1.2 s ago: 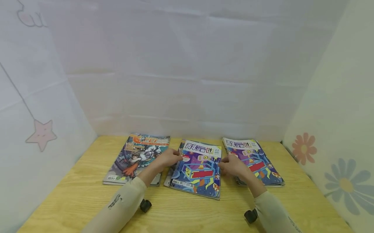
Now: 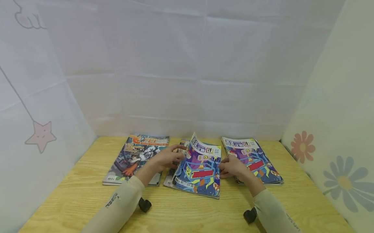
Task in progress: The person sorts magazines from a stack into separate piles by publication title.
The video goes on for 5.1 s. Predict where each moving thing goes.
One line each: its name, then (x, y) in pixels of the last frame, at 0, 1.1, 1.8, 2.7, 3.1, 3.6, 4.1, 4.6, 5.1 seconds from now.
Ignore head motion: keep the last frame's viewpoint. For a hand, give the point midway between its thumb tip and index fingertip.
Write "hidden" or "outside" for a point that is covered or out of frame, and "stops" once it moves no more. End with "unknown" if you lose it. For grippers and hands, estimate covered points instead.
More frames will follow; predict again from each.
purple illustrated magazine: (200, 167) (211, 149) (245, 149) (249, 158) stops
left hand: (180, 152) (187, 142) (218, 147) (225, 153) (219, 148) (199, 144) (182, 148) (180, 151) (179, 151)
right hand: (215, 165) (228, 146) (258, 146) (262, 152) (255, 146) (229, 146) (216, 159) stops

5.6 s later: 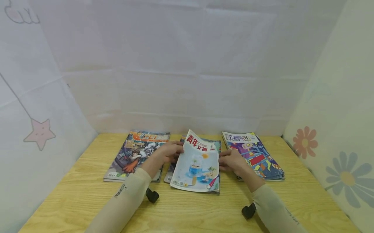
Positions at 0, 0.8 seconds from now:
white and light blue magazine with red title: (198, 162) (199, 154)
left hand: (180, 147) (179, 139)

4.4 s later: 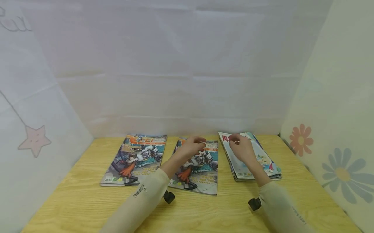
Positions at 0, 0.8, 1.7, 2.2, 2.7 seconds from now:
comic magazine with orange title: (194, 164) (194, 164) (195, 165) (196, 158) (184, 147)
left hand: (201, 143) (172, 149) (172, 155) (174, 145) (161, 136)
right hand: (225, 139) (209, 161) (210, 161) (212, 157) (205, 148)

